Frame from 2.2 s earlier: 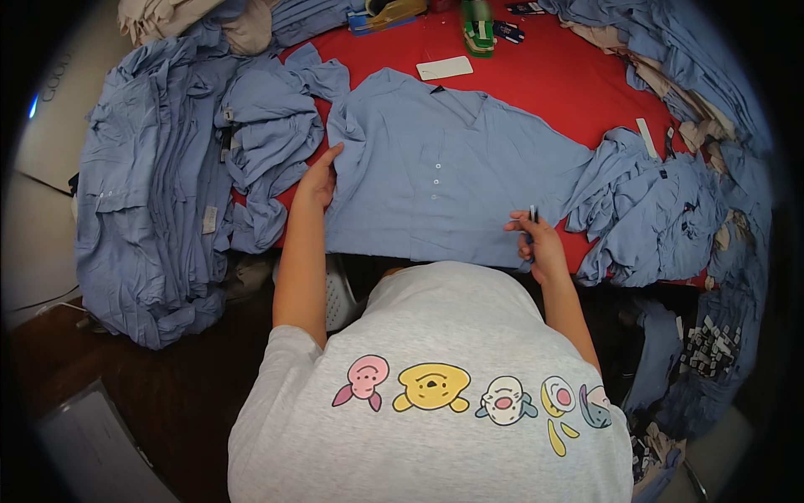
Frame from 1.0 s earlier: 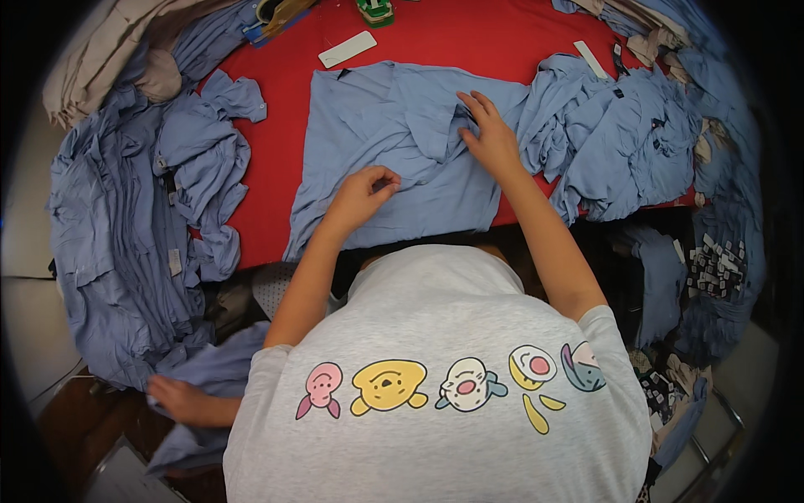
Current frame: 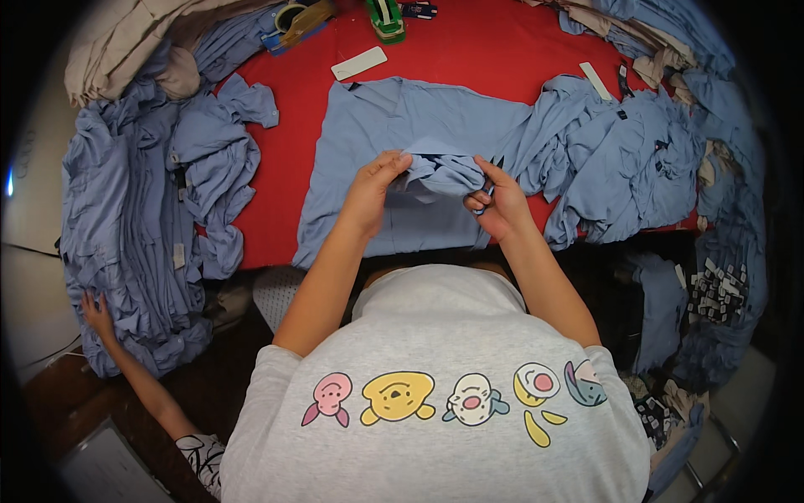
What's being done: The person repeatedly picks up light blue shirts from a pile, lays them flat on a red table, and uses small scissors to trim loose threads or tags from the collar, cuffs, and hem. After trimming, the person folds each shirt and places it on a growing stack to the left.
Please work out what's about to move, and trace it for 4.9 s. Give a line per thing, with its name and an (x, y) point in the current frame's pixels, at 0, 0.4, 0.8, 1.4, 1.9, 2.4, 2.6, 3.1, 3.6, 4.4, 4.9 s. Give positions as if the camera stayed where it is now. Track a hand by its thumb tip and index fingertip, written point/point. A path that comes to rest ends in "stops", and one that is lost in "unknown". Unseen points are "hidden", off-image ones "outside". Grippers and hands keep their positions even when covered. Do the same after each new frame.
light blue shirt: (408, 170) (403, 160) (375, 170) (371, 177) (368, 175) (363, 175) (363, 176) (369, 175) (383, 178) (367, 178) (365, 177)
small black thread scissors: (482, 201) (456, 183) (431, 165) (394, 143) (377, 137) (372, 140) (373, 142) (414, 149) (409, 167) (385, 139) (388, 141)
left hand: (404, 154)/(418, 158) (384, 165)/(397, 183) (207, 157)/(220, 150) (350, 137)/(350, 126) (358, 141)/(359, 137) (354, 146)/(355, 142) (354, 147)/(355, 143) (349, 139)/(346, 135) (381, 134)/(375, 125) (370, 140)/(362, 124) (368, 139)/(359, 123)
right hand: (479, 158)/(480, 167) (468, 147)/(473, 148) (437, 149)/(444, 143) (393, 154)/(396, 137) (375, 148)/(385, 137) (367, 149)/(375, 141) (367, 149)/(375, 142) (404, 154)/(412, 155) (399, 172)/(409, 165) (378, 147)/(387, 141) (380, 148)/(385, 143)

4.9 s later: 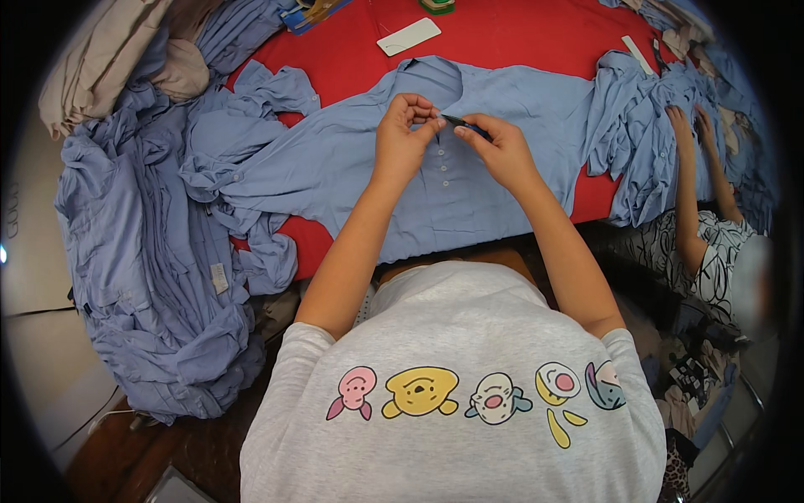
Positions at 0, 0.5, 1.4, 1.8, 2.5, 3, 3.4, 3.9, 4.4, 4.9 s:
light blue shirt: (445, 166) (445, 166) (446, 162) (448, 122) (448, 131) (453, 136) (459, 132) (459, 137) (449, 143) (446, 138)
small black thread scissors: (465, 124) (467, 124) (572, 34) (606, 9) (567, 116) (527, 196) (537, 196) (522, 199) (512, 201) (503, 203)
left hand: (443, 123)/(430, 105) (441, 123)/(429, 108) (325, 201)/(324, 203) (278, 94)/(259, 95) (382, 207)/(349, 186) (510, 225)/(513, 226) (498, 197)/(502, 200) (503, 205)/(509, 207) (475, 228)/(472, 223) (461, 222)/(459, 222)
right hand: (459, 133)/(459, 126) (462, 130)/(463, 124) (570, 148)/(572, 158) (594, 11)/(592, 24) (583, 188)/(566, 160) (533, 202)/(525, 189) (535, 203)/(533, 187) (523, 206)/(521, 194) (707, 469)/(708, 467) (681, 488)/(675, 483)

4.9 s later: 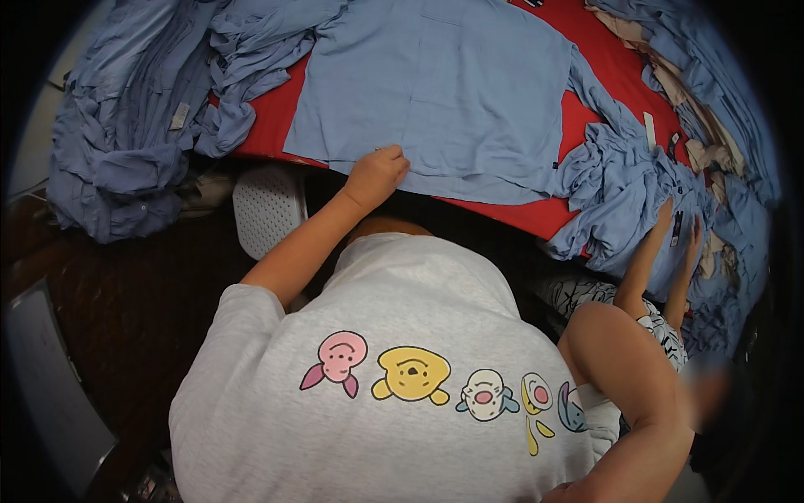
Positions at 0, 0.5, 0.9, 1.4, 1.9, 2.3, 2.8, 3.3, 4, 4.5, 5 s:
light blue shirt: (433, 94) (438, 91) (423, 96) (419, 89) (427, 83) (430, 76) (433, 73) (451, 82) (452, 78) (441, 86) (439, 84)
small black thread scissors: (451, 157) (442, 156) (425, 168) (446, 175) (430, 167) (461, 126) (431, 111) hidden hidden hidden hidden
left hand: (407, 169)/(404, 167) (409, 164)/(408, 160) (410, 168)/(409, 164) (375, 201)/(385, 211) (386, 173)/(389, 153) (347, 135)/(347, 116) (322, 61)/(373, 61) (320, 67)/(364, 63) (307, 63)/(342, 50) (309, 100)/(325, 99) (336, 109)/(338, 92)
right hand: outside (435, 164)/(443, 153) (424, 172)/(430, 165) (439, 174)/(444, 160) (429, 172)/(432, 157) (450, 125)/(458, 111) (420, 113)/(427, 100) (498, 140)/(511, 131) (579, 134)/(567, 120) (548, 159)/(547, 159) (540, 149)/(538, 149)

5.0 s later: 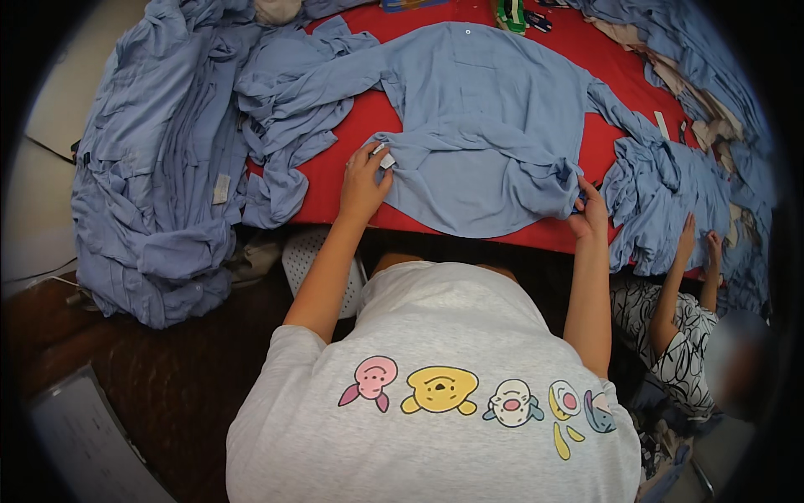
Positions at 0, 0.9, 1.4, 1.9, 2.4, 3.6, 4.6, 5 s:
light blue shirt: (481, 130) (480, 127) (465, 173) (466, 158) (466, 162) (474, 129) (455, 175) (455, 175)
small black thread scissors: hidden hidden (600, 272) (580, 188) (591, 213) (641, 234) (532, 164) (510, 128)
left hand: (389, 168)/(388, 151) (357, 141)/(369, 143) (320, 228)/(310, 244) (375, 151)/(361, 156) (352, 178)/(360, 184) (302, 184)/(296, 155) (411, 154)/(399, 117) (474, 214)/(487, 177)
right hand: (580, 177)/(579, 177) (588, 175)/(587, 171) (590, 279)/(584, 277) (572, 183)/(574, 190) (578, 210)/(577, 219) (632, 225)/(628, 218) (534, 177)/(529, 150) (517, 136)/(512, 108)

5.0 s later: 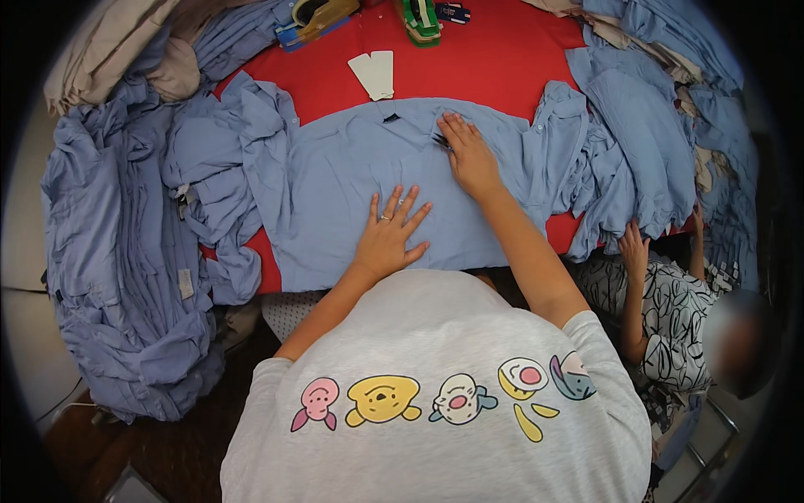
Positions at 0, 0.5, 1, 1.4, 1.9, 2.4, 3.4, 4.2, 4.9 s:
light blue shirt: (400, 191) (400, 191) (400, 191) (410, 195) (403, 198) (401, 197) (345, 287) (100, 277) (94, 283)
small black thread scissors: (443, 143) (455, 149) (542, 160) (535, 140) (547, 146) (551, 230) hidden (93, 127) (346, 148)
left hand: (426, 244)/(430, 205) (428, 210)/(426, 179) (441, 164)/(429, 123) (451, 115)/(435, 117) (441, 114)/(426, 112) (286, 229)/(258, 211) (174, 457)/(168, 428) (151, 421)/(147, 427) (170, 350)/(146, 360)
right hand: (453, 149)/(441, 121) (456, 163)/(451, 133) (545, 168)/(548, 145) (533, 140)/(538, 135) (537, 141)/(544, 138) (539, 227)/(550, 224) outside (91, 141)/(96, 126) (328, 153)/(322, 155)

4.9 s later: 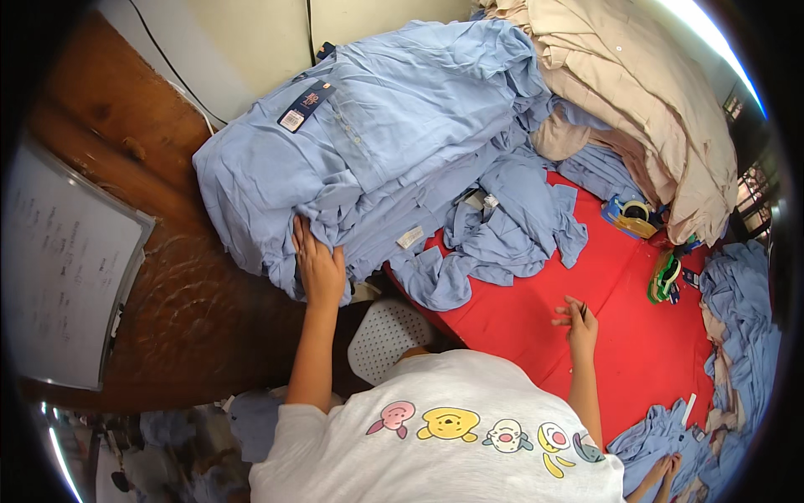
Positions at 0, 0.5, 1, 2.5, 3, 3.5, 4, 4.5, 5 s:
light blue shirt: (371, 126) (371, 126) (358, 135) (357, 133) (358, 140) (371, 142) stops
small black thread scissors: (583, 311) (535, 280) (405, 160) (373, 152) (446, 225) (554, 234) hidden hidden hidden
light blue shirt: (509, 226) (509, 226) (509, 226) (509, 226) (509, 226) (508, 221) (551, 263) (623, 407) (573, 386)
left hand: (336, 246)/(310, 220) (325, 236)/(303, 204) (307, 269)/(301, 267) (358, 156)/(348, 163) (356, 155)/(344, 153) (447, 279)/(442, 264) (561, 268)/(585, 261) unknown
right hand: (575, 302)/(566, 296) (529, 275)/(519, 273) (387, 173)/(387, 166) (372, 155)/(371, 146) (441, 258)/(435, 273) (539, 234)/(546, 232) (534, 291)/(549, 263) (583, 415)/(610, 378) (621, 448)/(616, 450)

